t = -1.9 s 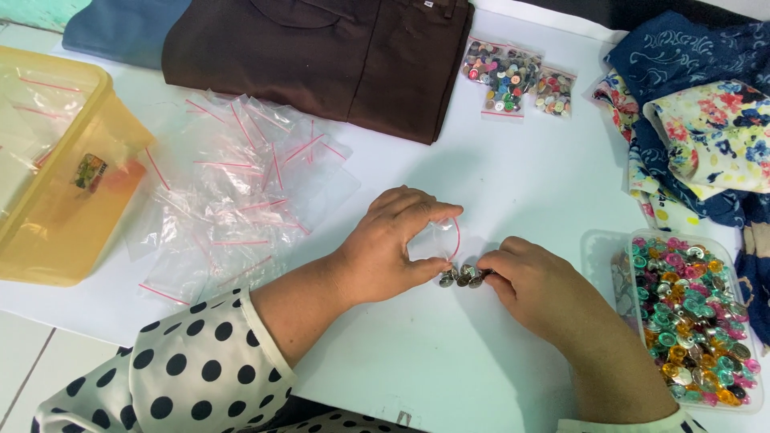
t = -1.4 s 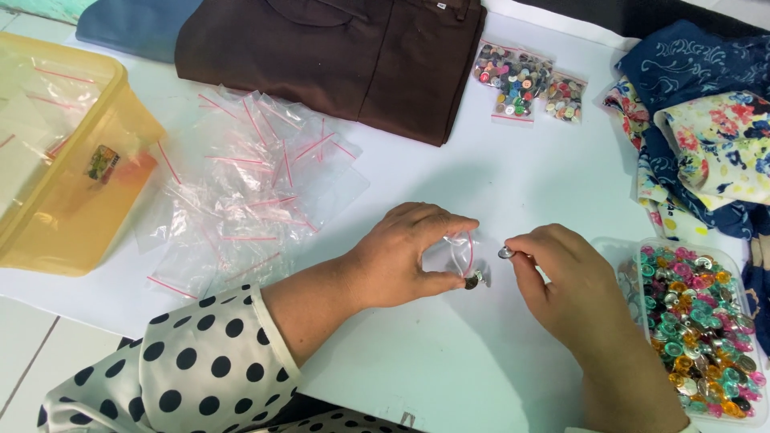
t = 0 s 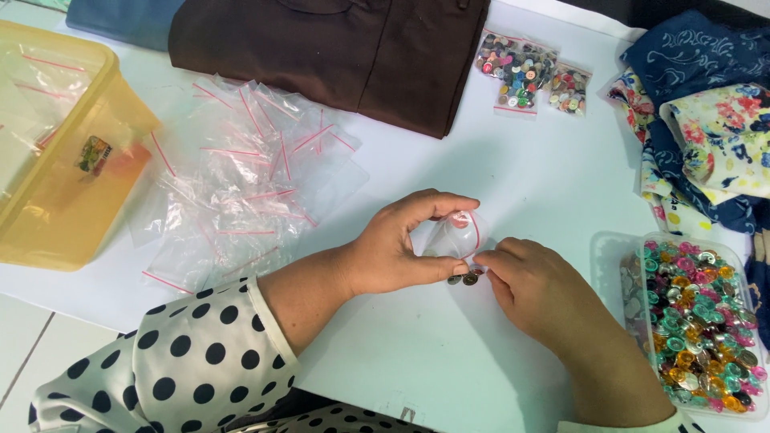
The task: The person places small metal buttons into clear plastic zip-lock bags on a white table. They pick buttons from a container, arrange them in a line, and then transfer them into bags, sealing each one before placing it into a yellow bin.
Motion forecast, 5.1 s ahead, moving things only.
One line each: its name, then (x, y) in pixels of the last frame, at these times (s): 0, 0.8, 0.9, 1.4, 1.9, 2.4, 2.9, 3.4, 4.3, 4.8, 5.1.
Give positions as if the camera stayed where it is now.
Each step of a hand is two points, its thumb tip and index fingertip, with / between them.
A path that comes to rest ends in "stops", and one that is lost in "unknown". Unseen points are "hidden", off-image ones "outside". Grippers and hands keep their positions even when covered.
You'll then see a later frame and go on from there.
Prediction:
small clear zip-lock bag: (452, 237) (452, 225) (456, 234) (456, 248) (447, 225) (450, 242) (450, 239) (451, 241) (439, 207) (442, 215) (449, 229)
left hand: (467, 269)/(471, 204) (455, 254)/(467, 195) (460, 264)/(471, 205) (461, 281)/(481, 223) (457, 256)/(464, 194) (459, 273)/(473, 215) (461, 269)/(474, 209) (459, 273)/(473, 212) (449, 231)/(452, 175) (452, 236)/(454, 183) (458, 258)/(465, 202)
right hand: (492, 271)/(480, 265) (480, 290)/(471, 271) (482, 286)/(462, 268) (524, 249)/(518, 245) (481, 289)/(480, 270) (488, 281)/(492, 282) (507, 255)/(498, 243) (466, 274)/(460, 277) (471, 275)/(458, 259) (467, 273)/(446, 265) (510, 248)/(491, 246)

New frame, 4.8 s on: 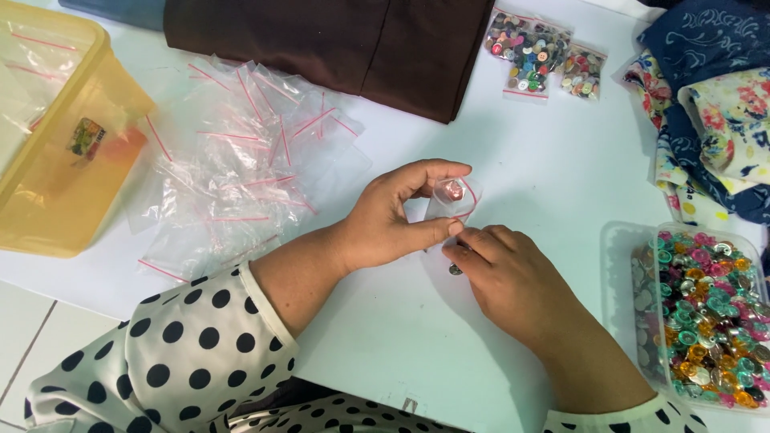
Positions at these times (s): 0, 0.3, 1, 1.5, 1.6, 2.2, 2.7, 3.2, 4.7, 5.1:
small clear zip-lock bag: (449, 202) (456, 217) (447, 197) (469, 250) (472, 269) (475, 250) (498, 252) (486, 212) (488, 218) (479, 215)
small metal button: (455, 269) (455, 269) (489, 266) (524, 262) hidden hidden hidden hidden hidden hidden
left hand: (459, 225)/(462, 169) (465, 247)/(473, 189) (457, 224)/(462, 167) (475, 287)/(496, 223) (481, 306)/(510, 242) (476, 271)/(500, 227) (475, 285)/(492, 270) (473, 251)/(480, 231) stops
right hand: (473, 263)/(451, 254) (519, 238)/(499, 235) (462, 278)/(444, 260) (531, 270)/(512, 266) (526, 273)/(508, 261) (501, 262)/(502, 255) (525, 252)/(534, 242) (481, 270)/(505, 212) (502, 246)/(508, 216) (493, 254)/(501, 213)

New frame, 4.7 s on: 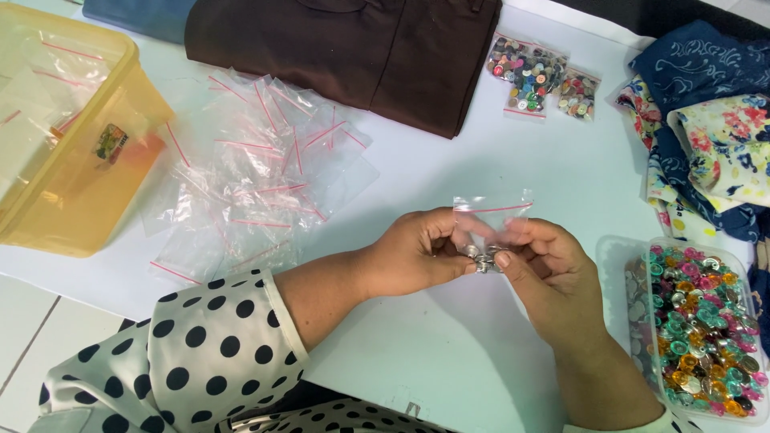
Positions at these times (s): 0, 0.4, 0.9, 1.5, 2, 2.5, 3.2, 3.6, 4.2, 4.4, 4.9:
small clear zip-lock bag: (491, 230) (482, 226) (489, 226) (496, 208) (499, 219) (492, 223) (491, 216) (496, 217) (494, 227) (492, 229) (488, 227)
left hand: (472, 265)/(487, 236) (474, 266)/(486, 238) (481, 262)/(477, 210) (477, 254)/(486, 216) (471, 249)/(484, 223) (469, 250)/(481, 235) (462, 247)/(480, 225) (465, 258)/(479, 229) (470, 264)/(479, 235) (469, 265)/(478, 241) (466, 250)/(472, 239)
right hand: (504, 256)/(510, 228) (495, 264)/(503, 225) (495, 264)/(502, 227) (490, 260)/(493, 228) (500, 251)/(518, 215) (488, 261)/(505, 217) (501, 254)/(507, 220) (492, 263)/(503, 231) (486, 265)/(493, 226) (481, 264)/(484, 228) (486, 265)/(485, 233)

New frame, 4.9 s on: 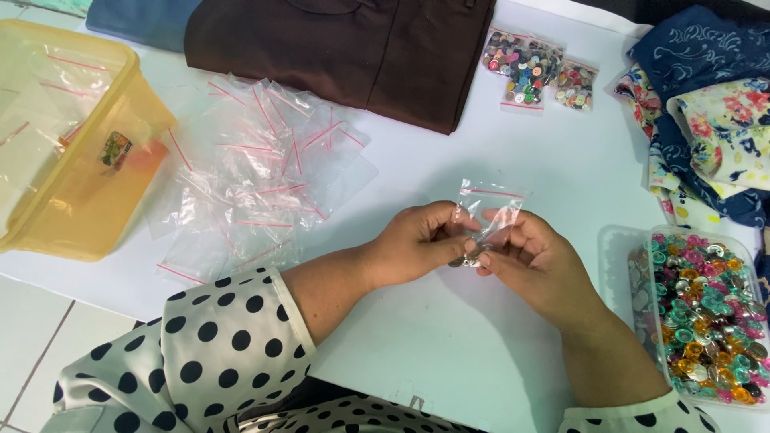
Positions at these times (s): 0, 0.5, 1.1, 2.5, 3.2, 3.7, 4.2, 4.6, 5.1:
small clear zip-lock bag: (486, 221) (467, 271) (459, 282) stops
left hand: (466, 244)/(471, 234) (447, 242)/(458, 253) (430, 332)/(447, 304) (413, 306)/(423, 312) (411, 308)/(428, 317) (408, 311)/(429, 317) (405, 316)/(427, 319) stops
right hand: (485, 259)/(483, 227) (490, 261)/(481, 263) (464, 315)/(461, 299) (468, 317)/(464, 302) (481, 332)/(470, 314) (446, 361)/(440, 306) (478, 354)/(465, 321) (479, 347)/(475, 316) (462, 367)/(449, 309)

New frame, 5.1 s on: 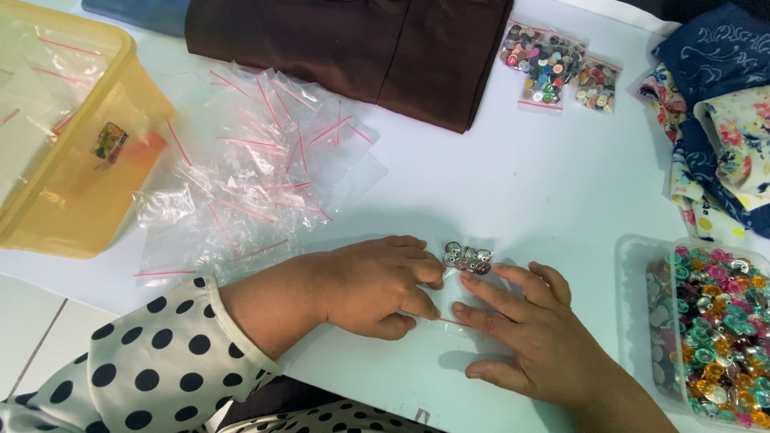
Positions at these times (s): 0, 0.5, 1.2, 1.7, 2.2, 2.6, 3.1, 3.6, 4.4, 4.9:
small clear zip-lock bag: (463, 284) (460, 289) (463, 284) (462, 288) (466, 284) (469, 278) (192, 178) outside outside hidden
left hand: (411, 319)/(434, 321) (412, 316)/(437, 318) (414, 316)/(425, 322) (406, 322)/(433, 326) (435, 355)/(437, 310) (439, 302)/(425, 305) (99, 143)/(95, 154) outside (256, 401)/(253, 376) (379, 382)/(384, 387)
right hand: (467, 373)/(456, 312) (493, 384)/(479, 315) (457, 398)/(443, 313) (478, 394)/(466, 312) (474, 337)/(467, 315) (488, 313)/(478, 311) (184, 148)/(188, 151) outside (213, 341)/(226, 339) (419, 389)/(420, 399)

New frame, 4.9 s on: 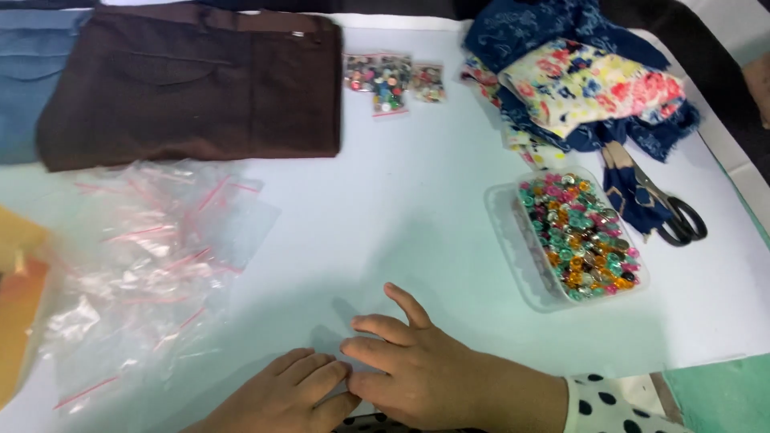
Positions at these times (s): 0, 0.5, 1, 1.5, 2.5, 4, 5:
left hand: (336, 394)/(341, 396) (544, 271)/(552, 246) (545, 254)/(547, 213) (538, 258)/(542, 215) (533, 260)/(541, 223) (389, 264)/(395, 259) (546, 236)/(546, 229)
right hand: (361, 380)/(366, 389) (603, 194)/(588, 186) (630, 215)/(610, 206) (611, 234)/(594, 230) (609, 230)/(599, 231) (415, 270)/(407, 261) (622, 201)/(612, 194)

